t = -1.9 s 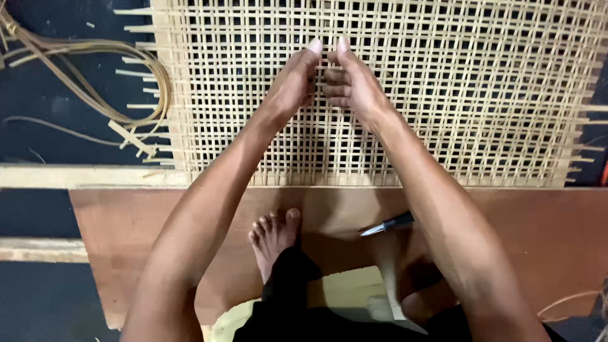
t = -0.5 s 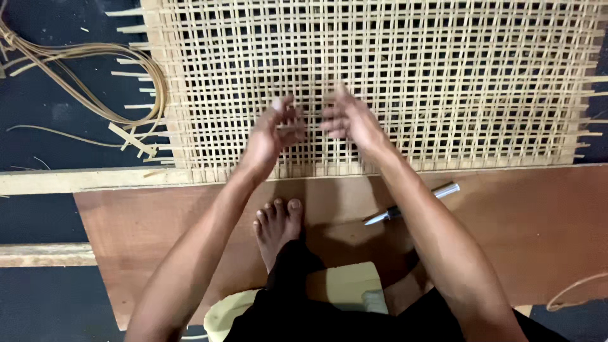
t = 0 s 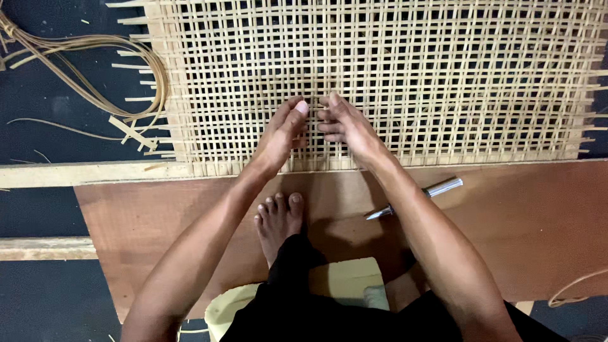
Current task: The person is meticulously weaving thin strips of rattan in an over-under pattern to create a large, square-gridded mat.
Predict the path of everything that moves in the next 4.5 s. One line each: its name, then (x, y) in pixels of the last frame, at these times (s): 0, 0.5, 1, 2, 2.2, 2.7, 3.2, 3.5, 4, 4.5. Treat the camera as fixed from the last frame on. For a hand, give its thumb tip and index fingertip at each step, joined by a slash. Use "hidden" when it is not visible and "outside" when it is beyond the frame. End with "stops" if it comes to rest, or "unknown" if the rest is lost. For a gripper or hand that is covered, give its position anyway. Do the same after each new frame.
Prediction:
woven rattan strips: (313, 119) (318, 118) (313, 145) (314, 149) (313, 143) (296, 39) (295, 35) (296, 36) (291, 1) (295, 60)
left hand: (305, 105)/(300, 100) (311, 93)/(314, 93) (296, 131)/(303, 124) (302, 131)/(302, 127) (291, 121)/(303, 120) outside/(288, 5) outside outside outside (262, 20)/(284, 40)
right hand: (334, 91)/(321, 101) (330, 96)/(319, 101) (336, 119)/(323, 127) (330, 126)/(321, 130) (328, 109)/(321, 123) outside/(305, 12) outside/(306, 10) outside/(306, 6) outside (321, 19)/(304, 36)

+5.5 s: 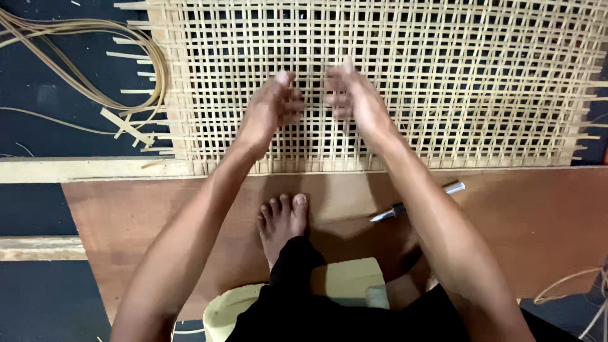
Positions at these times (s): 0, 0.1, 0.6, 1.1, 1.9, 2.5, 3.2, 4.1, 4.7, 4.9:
woven rattan strips: (314, 95) (312, 113) (324, 113) (309, 140) (313, 143) (311, 149) (295, 58) (295, 93) (297, 126) (296, 130)
left hand: (282, 75)/(295, 74) (287, 99)/(295, 96) (323, 97)/(324, 85) (302, 123)/(298, 113) (288, 119)/(296, 111) (294, 120)/(300, 121) (286, 7)/(292, 18) (289, 61)/(279, 58) (274, 98)/(282, 101) (290, 109)/(284, 109)
right hand: (348, 62)/(326, 70) (344, 81)/(323, 93) (326, 79)/(311, 89) (336, 116)/(320, 121) (347, 112)/(322, 121) (327, 122)/(317, 127) (320, 23)/(303, 35) (313, 66)/(302, 70) (325, 92)/(307, 103) (319, 101)/(305, 109)

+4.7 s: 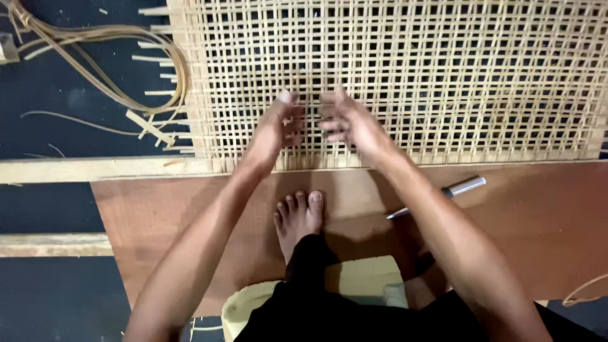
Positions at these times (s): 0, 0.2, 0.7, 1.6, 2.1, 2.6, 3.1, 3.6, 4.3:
woven rattan strips: (312, 119) (311, 123) (312, 122) (308, 142) (308, 141) (293, 35) (287, 9) (285, 8) (287, 51)
left hand: (289, 90)/(297, 95) (305, 100)/(299, 103) (285, 93)/(297, 96) (305, 124)/(304, 118) (294, 121)/(296, 121) outside/(279, 3) outside outside (276, 6)/(286, 18)
right hand: (340, 83)/(321, 96) (333, 93)/(319, 103) (324, 96)/(316, 101) (323, 122)/(314, 126) (321, 121)/(317, 123) outside/(305, 5) outside outside (303, 13)/(292, 27)

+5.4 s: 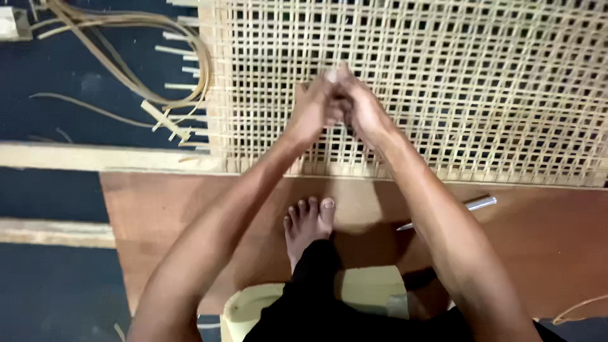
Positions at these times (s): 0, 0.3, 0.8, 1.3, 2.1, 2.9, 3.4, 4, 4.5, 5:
woven rattan strips: (331, 103) (320, 121) (314, 120) (318, 124) (316, 151) (308, 85) (303, 82) (301, 120) (302, 115) (302, 150)
left hand: (336, 67)/(329, 79) (296, 95)/(300, 92) (319, 88)/(303, 90) (302, 91)/(305, 93) (316, 132)/(306, 128) (286, 47)/(300, 57) (293, 41)/(315, 68) (285, 81)/(293, 99) (293, 85)/(304, 102) (292, 138)/(300, 151)
right hand: (339, 67)/(320, 76) (354, 94)/(332, 100) (342, 93)/(326, 101) (334, 98)/(322, 100) (335, 129)/(321, 133) (338, 53)/(317, 66) (321, 36)/(308, 65) (325, 79)/(313, 106) (316, 77)/(307, 103) (322, 120)/(313, 136)

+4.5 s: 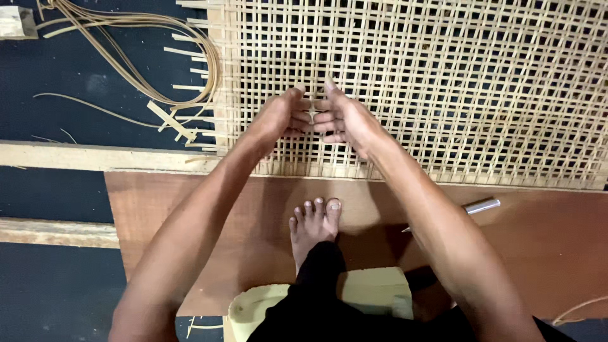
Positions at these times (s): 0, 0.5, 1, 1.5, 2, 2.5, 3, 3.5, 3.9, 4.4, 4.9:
woven rattan strips: (312, 117) (310, 151) (313, 149) (310, 159) (294, 120) (307, 118) (311, 120) (309, 137) (305, 119) (299, 46) (298, 39)
left hand: (305, 86)/(313, 103) (301, 140)/(308, 153) (306, 131)/(315, 136) (306, 165)/(308, 149) (260, 103)/(270, 99) (258, 133)/(263, 124) (266, 135)/(267, 126) (258, 132)/(261, 126) (247, 111)/(265, 110) (283, 15)/(297, 25) outside/(301, 4)
right hand: (328, 78)/(316, 105) (332, 122)/(321, 137) (325, 118)/(319, 137) (325, 139)/(317, 149) (334, 82)/(318, 104) (335, 87)/(325, 89) (345, 76)/(324, 86) (331, 110)/(320, 115) (349, 80)/(328, 88) (330, 8)/(311, 15) outside/(308, 17)

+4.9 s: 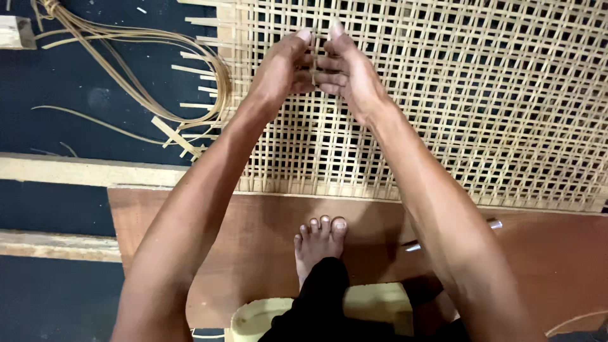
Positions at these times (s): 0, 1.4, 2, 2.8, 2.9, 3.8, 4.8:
woven rattan strips: (314, 70) (311, 136) (311, 139) (307, 167) (308, 170) (310, 175) (298, 63)
left hand: (306, 30)/(318, 35) (303, 125)/(302, 114) (301, 128)/(303, 112) (300, 162)/(302, 140) (293, 160)/(297, 144) (306, 169)/(306, 147) (301, 24)/(297, 22)
right hand: (337, 30)/(323, 44) (340, 113)/(320, 115) (349, 118)/(325, 115) (321, 150)/(311, 141) (337, 149)/(318, 146) (324, 154)/(310, 148) (320, 25)/(304, 33)

